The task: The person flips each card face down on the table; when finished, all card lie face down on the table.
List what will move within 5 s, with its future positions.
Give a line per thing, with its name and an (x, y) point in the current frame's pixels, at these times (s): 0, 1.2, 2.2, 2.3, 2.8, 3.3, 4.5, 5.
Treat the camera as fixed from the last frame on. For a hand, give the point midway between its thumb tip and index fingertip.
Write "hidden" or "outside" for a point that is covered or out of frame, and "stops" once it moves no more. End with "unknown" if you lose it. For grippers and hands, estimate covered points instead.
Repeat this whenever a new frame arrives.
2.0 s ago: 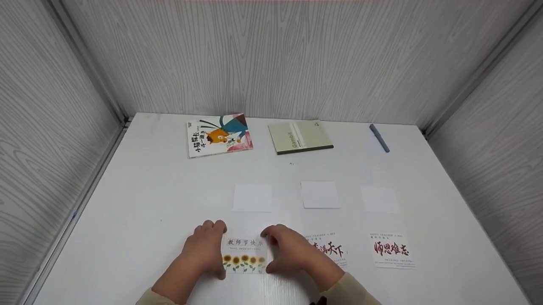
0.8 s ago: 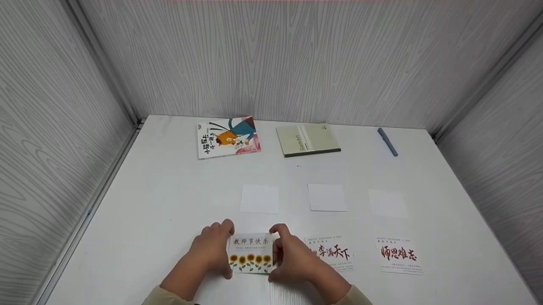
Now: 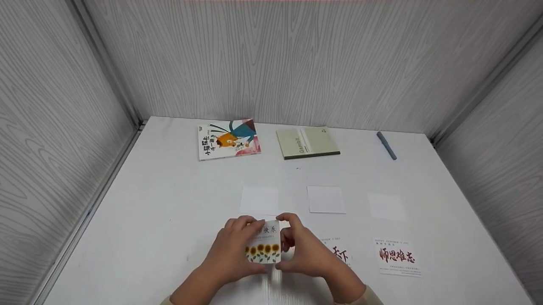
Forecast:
sunflower greeting card: (262, 242) (271, 235) (256, 243) (255, 244) (253, 249) stops
left hand: (263, 240) (269, 225) (241, 239) (239, 242) (235, 246) (235, 248) (256, 238) (301, 246)
right hand: (272, 238) (273, 240) (270, 242) (269, 242) (267, 246) (270, 247) (298, 237) (341, 246)

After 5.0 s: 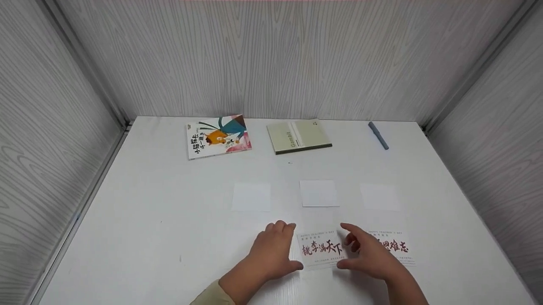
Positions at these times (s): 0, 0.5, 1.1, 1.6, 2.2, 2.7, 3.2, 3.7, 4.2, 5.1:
white card with red 桃李满天下 calligraphy: (322, 249) (322, 249) (326, 243) (326, 243) (326, 244) (325, 244) (323, 242) (323, 244) (328, 237) (334, 241)
left hand: (294, 241) (298, 254) (299, 254) (298, 249) (300, 248) (300, 248) (314, 243) (324, 241) (332, 234) (333, 229)

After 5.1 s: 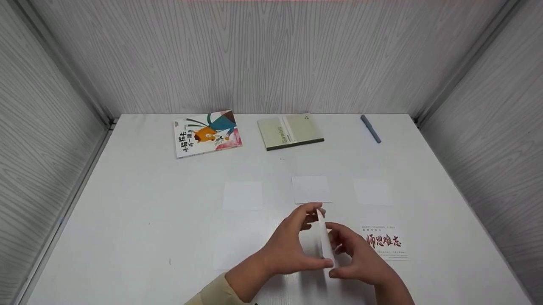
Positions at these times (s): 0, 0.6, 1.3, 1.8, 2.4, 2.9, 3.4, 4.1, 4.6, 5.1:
left hand: (325, 227) (310, 227) (301, 240) (298, 241) (298, 241) (298, 240) (298, 242) (316, 246) (368, 254) (365, 243)
right hand: (322, 243) (334, 238) (334, 239) (331, 238) (330, 239) (330, 239) (332, 239) (375, 231) (394, 235) (393, 237)

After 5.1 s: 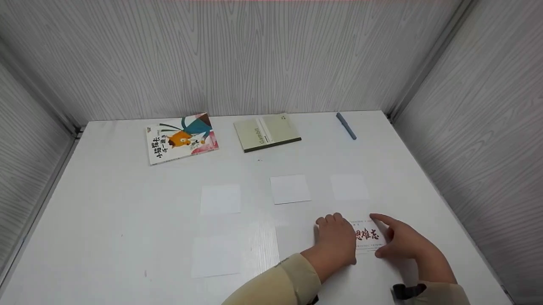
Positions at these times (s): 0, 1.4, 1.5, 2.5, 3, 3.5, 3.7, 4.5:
white card with red 师恩难忘 calligraphy: (363, 236) (364, 237) (364, 237) (364, 238) (366, 237) (366, 237) (370, 233) (379, 238)
left hand: (344, 238) (342, 237) (342, 237) (342, 243) (343, 238) (343, 239) (348, 234) (381, 233)

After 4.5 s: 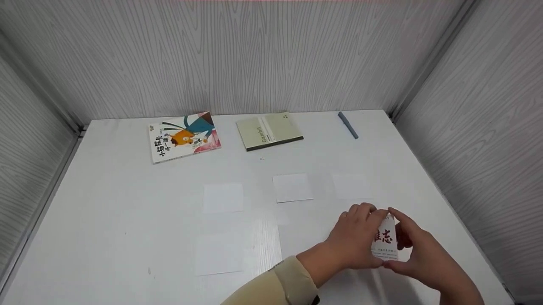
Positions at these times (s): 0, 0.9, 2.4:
left hand: (384, 231) (391, 224) (352, 237)

